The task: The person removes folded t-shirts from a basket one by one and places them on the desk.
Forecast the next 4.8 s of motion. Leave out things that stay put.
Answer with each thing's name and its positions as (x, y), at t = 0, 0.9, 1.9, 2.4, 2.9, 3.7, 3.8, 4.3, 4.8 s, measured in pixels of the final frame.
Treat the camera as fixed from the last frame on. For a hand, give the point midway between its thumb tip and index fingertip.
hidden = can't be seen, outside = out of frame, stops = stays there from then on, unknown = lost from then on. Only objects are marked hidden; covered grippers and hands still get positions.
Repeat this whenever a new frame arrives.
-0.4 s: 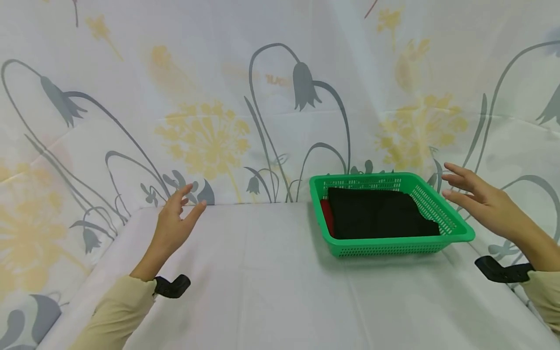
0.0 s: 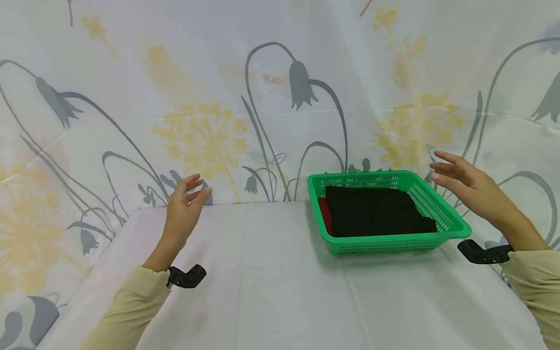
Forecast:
left hand: (209, 181) (249, 167) (307, 173) (326, 179) (341, 182) (345, 191) (345, 192) (345, 198) (346, 201)
right hand: (435, 165) (430, 161) (419, 173) (416, 180) (411, 186) (410, 191) (410, 191) (407, 196) (403, 200)

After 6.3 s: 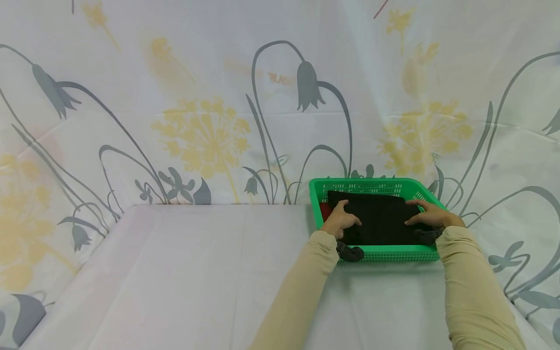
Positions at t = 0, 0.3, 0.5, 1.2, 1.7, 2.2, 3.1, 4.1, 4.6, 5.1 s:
black folded t-shirt: (377, 219) (377, 219) (377, 219) (378, 218) (375, 218) (375, 218) (375, 212) (372, 201) (371, 199) (368, 198)
left hand: (356, 209) (357, 209) (357, 209) (356, 206) (352, 205) (353, 204) (348, 195) (341, 186) (338, 184) (333, 184)
right hand: (407, 212) (406, 211) (404, 211) (404, 212) (399, 215) (400, 214) (399, 200) (398, 186) stops

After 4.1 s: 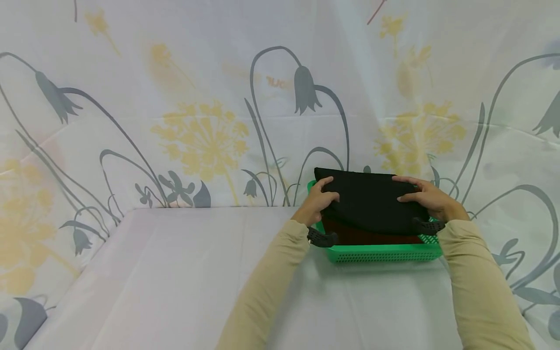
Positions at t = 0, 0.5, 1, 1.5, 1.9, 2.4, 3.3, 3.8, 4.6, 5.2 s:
black folded t-shirt: (369, 201) (368, 199) (365, 198) (360, 198) (354, 201) (343, 210) (296, 211) (265, 208) (238, 219) (232, 226)
left hand: (338, 187) (335, 185) (331, 184) (324, 184) (317, 187) (304, 195) (255, 203) (224, 200) (201, 210) (197, 219)
right hand: (395, 186) (396, 183) (395, 183) (392, 183) (389, 189) (381, 198) (336, 197) (305, 195) (275, 206) (266, 215)

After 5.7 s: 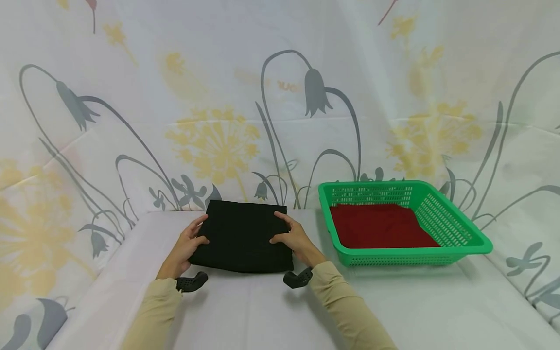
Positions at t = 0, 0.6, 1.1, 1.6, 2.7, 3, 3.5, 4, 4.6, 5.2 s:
left hand: (211, 226) (213, 233) (212, 240) (210, 242) (221, 241) (229, 237) (251, 226) (278, 212) (315, 193) (347, 191)
right hand: (275, 225) (278, 229) (279, 231) (282, 229) (287, 232) (291, 231) (313, 223) (348, 209) (392, 185) (418, 177)

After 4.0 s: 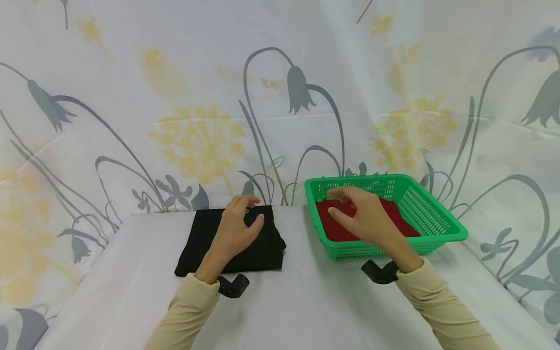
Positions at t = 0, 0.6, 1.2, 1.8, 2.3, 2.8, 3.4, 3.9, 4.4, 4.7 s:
left hand: (265, 209) (300, 189) (331, 187) (345, 190) (345, 196) (343, 201) (343, 205) (343, 210) stops
right hand: (332, 204) (373, 179) (397, 171) (404, 180) (399, 187) (399, 197) (398, 206) (396, 212) stops

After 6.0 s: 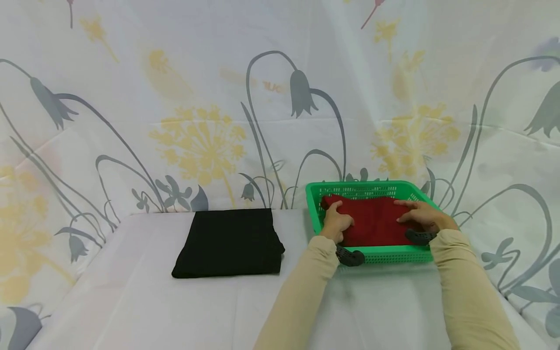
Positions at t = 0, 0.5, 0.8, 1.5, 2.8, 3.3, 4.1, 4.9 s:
red folded t-shirt: (371, 222) (371, 216) (372, 211) (374, 203) (369, 206) (357, 214) (316, 237) (271, 272)
left hand: (349, 210) (348, 201) (348, 196) (344, 188) (329, 184) (313, 191) (266, 214) (223, 253)
right hand: (396, 210) (399, 200) (401, 195) (403, 186) (409, 188) (398, 199) (362, 220) (315, 255)

